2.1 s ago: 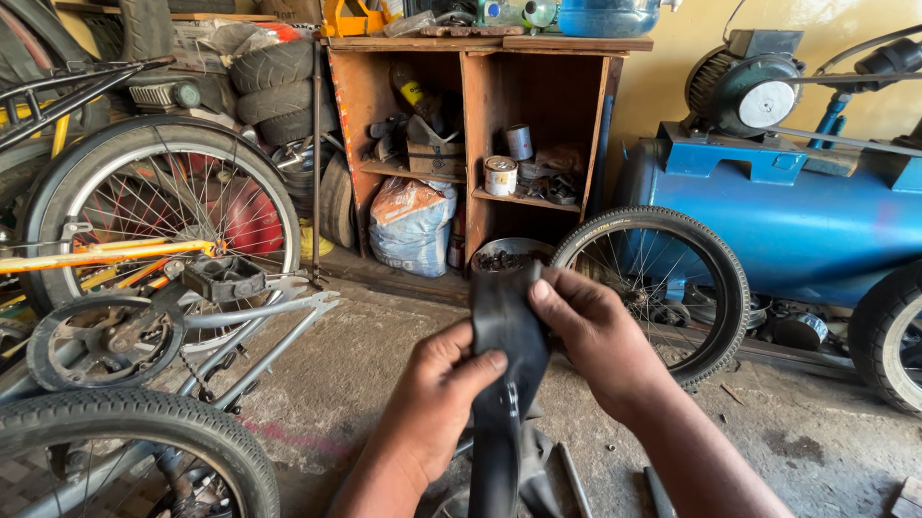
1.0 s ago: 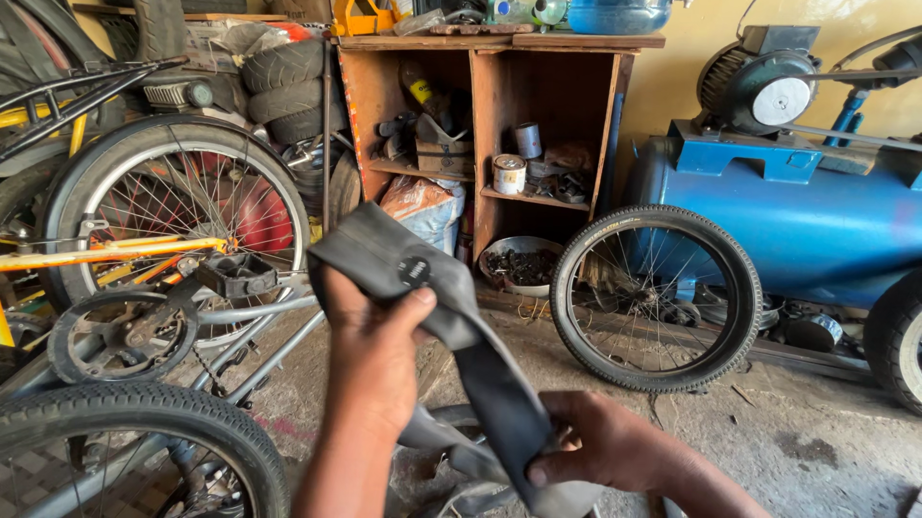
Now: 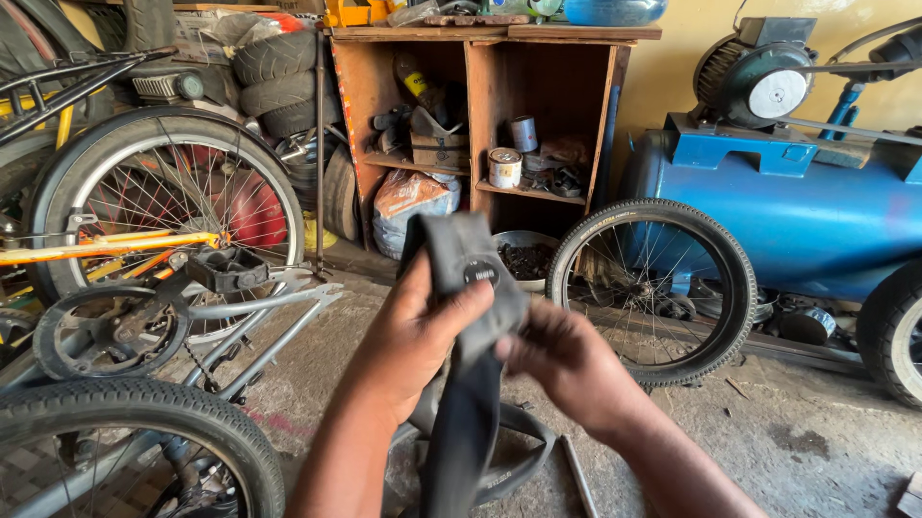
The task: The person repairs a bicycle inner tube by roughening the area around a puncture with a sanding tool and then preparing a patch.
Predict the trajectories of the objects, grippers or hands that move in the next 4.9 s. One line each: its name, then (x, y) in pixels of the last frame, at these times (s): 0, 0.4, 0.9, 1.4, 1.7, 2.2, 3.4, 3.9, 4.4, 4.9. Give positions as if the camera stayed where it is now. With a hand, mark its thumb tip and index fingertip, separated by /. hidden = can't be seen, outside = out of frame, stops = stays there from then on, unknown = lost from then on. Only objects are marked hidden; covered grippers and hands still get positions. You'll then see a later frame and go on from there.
black rubber inner tube: (473, 360) (498, 352) (519, 309) (502, 305) (509, 320) (519, 333) (521, 367) (503, 365) (501, 400) (473, 393)
sanding stick with red end: (658, 493) (658, 493) (658, 493) (658, 493) (658, 493) (658, 493) (665, 449) (604, 287) (544, 359) (537, 276)
left hand: (481, 288)/(477, 243) (537, 381)/(485, 319) (504, 392)/(484, 351) (514, 344)/(503, 333) (507, 360)/(512, 336) (519, 366)/(522, 347) (511, 381)/(524, 362) (524, 374)/(522, 346) (492, 438)/(518, 377) (465, 449)/(500, 402)
right hand: (495, 347)/(485, 339) (522, 275)/(527, 283) (552, 275)/(564, 235) (534, 278)/(547, 226) (528, 282)/(549, 233) (530, 285)/(540, 254) (642, 461)/(650, 440) (614, 287)/(618, 267) (564, 319)/(526, 334) (556, 254)/(528, 257)

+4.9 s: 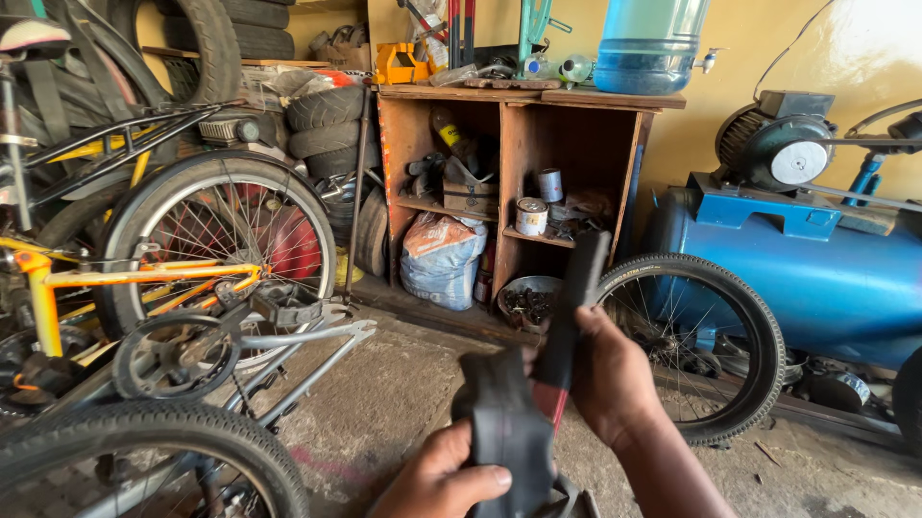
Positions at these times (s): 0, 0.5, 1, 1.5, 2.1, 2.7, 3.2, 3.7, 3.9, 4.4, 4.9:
black rubber inner tube: (507, 432) (432, 396) (431, 393) (437, 393) (436, 416) (445, 453) (467, 464) (469, 444) (479, 443) (456, 438) (454, 433)
sanding stick with red end: (568, 328) (526, 362) (509, 395) (490, 409) (482, 444) (474, 455) (484, 462) (494, 458) (528, 361) (576, 451) (543, 464)
left hand: (500, 482)/(531, 442) (434, 409)/(429, 373) (434, 400)/(442, 376) (438, 409)/(450, 385) (435, 418)/(454, 406) (449, 441)/(472, 416) (466, 452)/(486, 436) (479, 450)/(493, 446) (487, 461)/(493, 453) (460, 452)/(462, 417) (446, 445)/(461, 414)
right hand: (585, 310)/(559, 311) (537, 340)/(528, 320) (506, 375)/(504, 341) (469, 422)/(484, 346) (472, 471)/(481, 392) (459, 465)/(461, 385) (472, 468)/(477, 400) (492, 483)/(494, 405) (527, 321)/(544, 270) (573, 404)/(588, 351) (529, 434)/(545, 371)

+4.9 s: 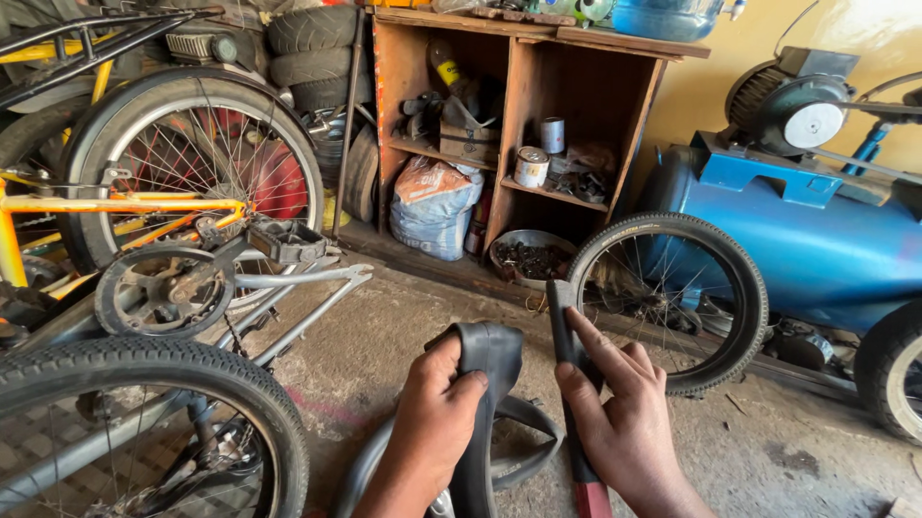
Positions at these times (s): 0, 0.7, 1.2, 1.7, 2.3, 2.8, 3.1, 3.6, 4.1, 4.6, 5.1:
black rubber inner tube: (490, 367) (485, 393) (502, 398) (505, 392) (523, 421) (533, 408) (514, 396) (539, 407) (526, 388) (526, 388) (518, 395)
sanding stick with red end: (573, 396) (528, 422) (534, 414) (563, 431) (556, 414) (571, 381) (630, 384) (615, 313) (603, 412) (617, 384) (609, 387)
left hand: (483, 377)/(496, 349) (487, 390)/(497, 361) (509, 404)/(507, 366) (505, 407)/(510, 372) (520, 430)/(538, 390) (534, 438)/(537, 405) (519, 418)/(522, 381) (538, 426)/(552, 402) (525, 412)/(536, 392) (522, 410)/(533, 400) (514, 410)/(521, 404)
right hand: (564, 368)/(579, 312) (527, 423)/(534, 355) (534, 417)/(526, 353) (579, 416)/(567, 358) (552, 372)/(553, 308) (575, 330)/(581, 269) (630, 328)/(628, 283) (619, 276)/(635, 215) (605, 418)/(612, 344) (616, 324)/(612, 263) (607, 334)/(615, 263)

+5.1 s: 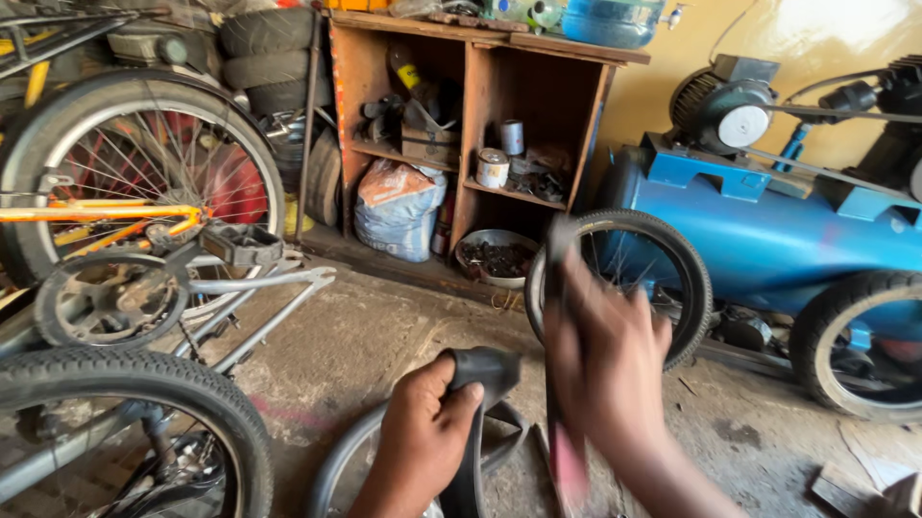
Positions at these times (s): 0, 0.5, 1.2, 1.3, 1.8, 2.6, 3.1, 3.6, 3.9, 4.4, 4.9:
black rubber inner tube: (483, 377) (496, 377) (489, 380) (507, 382) (506, 388) (485, 389) (492, 395) (492, 392) (508, 398) (510, 390) (473, 384)
sanding stick with red end: (562, 363) (576, 360) (529, 410) (546, 348) (551, 323) (526, 299) (528, 304) (524, 323) (549, 389) (544, 301) (516, 410)
left hand: (479, 392)/(486, 385) (494, 392)/(499, 390) (498, 399)/(525, 376) (511, 407)/(517, 403) (513, 413)/(513, 406) (486, 416)/(476, 369) (490, 421)/(486, 366) (487, 415)/(479, 357) (507, 423)/(512, 382) (510, 429)/(523, 387) (480, 395)/(495, 374)
right hand: (560, 314)/(565, 249) (578, 308)/(581, 249) (521, 398)/(524, 322) (552, 296)/(549, 239) (556, 272)/(563, 229) (528, 257)/(539, 209) (528, 264)/(536, 215) (525, 283)/(529, 246) (553, 345)/(532, 353) (547, 255)/(534, 250) (517, 421)/(520, 351)

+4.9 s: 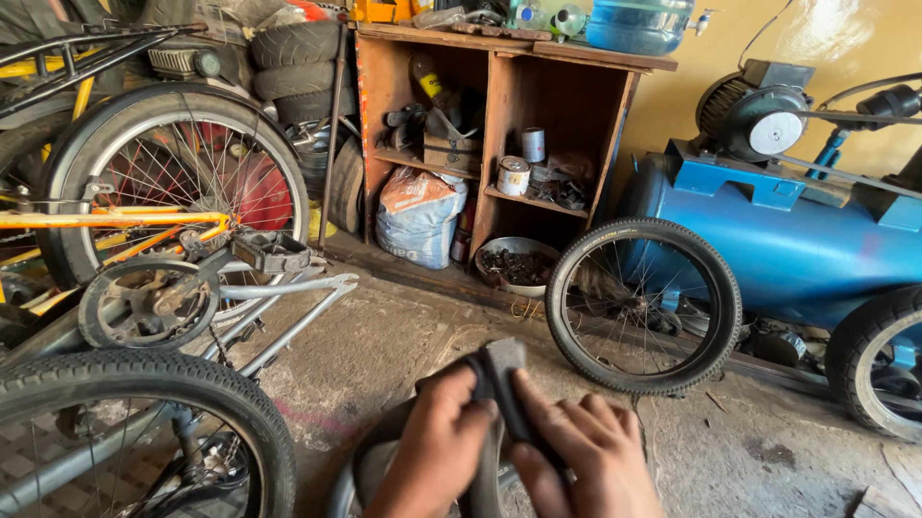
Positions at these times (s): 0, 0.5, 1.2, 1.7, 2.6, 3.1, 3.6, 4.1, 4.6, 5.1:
black rubber inner tube: (483, 396) (476, 385) (501, 382) (489, 377) (489, 386) (496, 387) (465, 372) (474, 373) (488, 381) (535, 390)
sanding stick with red end: (526, 424) (521, 416) (543, 315) (534, 320) (524, 339) (530, 313) (541, 395) (548, 374) (577, 361) (627, 306)
left hand: (489, 408)/(505, 386) (482, 397)/(490, 373) (497, 410)/(503, 397) (484, 401)/(489, 391) (485, 413)/(485, 404) (492, 420)/(498, 403) (473, 395)/(479, 361) (477, 395)/(485, 368) (504, 416)/(500, 355) (532, 454)/(537, 441)
right hand: (527, 436)/(531, 364) (520, 407)/(522, 340) (549, 270)/(560, 228) (538, 281)/(550, 237) (524, 290)/(535, 242) (526, 271)/(540, 224) (540, 372)/(548, 314) (554, 331)/(553, 280) (573, 314)/(553, 320) (638, 267)/(603, 243)

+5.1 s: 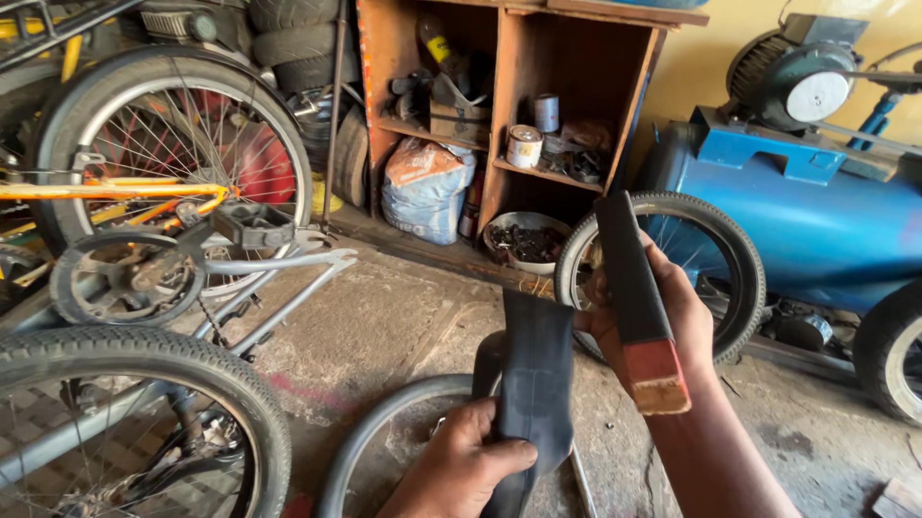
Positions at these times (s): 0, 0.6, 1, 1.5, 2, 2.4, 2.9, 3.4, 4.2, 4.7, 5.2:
black rubber inner tube: (533, 388) (491, 381) (461, 375) (480, 381) (502, 399) (492, 386) (503, 392) (499, 398) (499, 383) (501, 391) (521, 403)
sanding stick with red end: (638, 299) (577, 353) (497, 402) (515, 378) (533, 383) (527, 428) (541, 409) (591, 387) (552, 432) (549, 437) (605, 414)
left hand: (527, 458)/(534, 443) (488, 392)/(500, 379) (462, 399)/(473, 382) (481, 407)/(482, 403) (497, 433)/(504, 413) (492, 420)/(508, 396) (510, 419)/(513, 410) (490, 410)/(491, 365) (485, 402)/(486, 349) (497, 413)/(515, 384) (505, 421)/(527, 379)
right hand: (652, 255)/(613, 228) (579, 299)/(573, 281) (500, 376)/(508, 305) (510, 305)/(505, 278) (537, 315)/(545, 254) (533, 346)/(528, 296) (542, 343)/(531, 319) (583, 335)/(587, 284) (551, 407)/(544, 343) (552, 406)/(547, 342) (608, 339)/(578, 341)

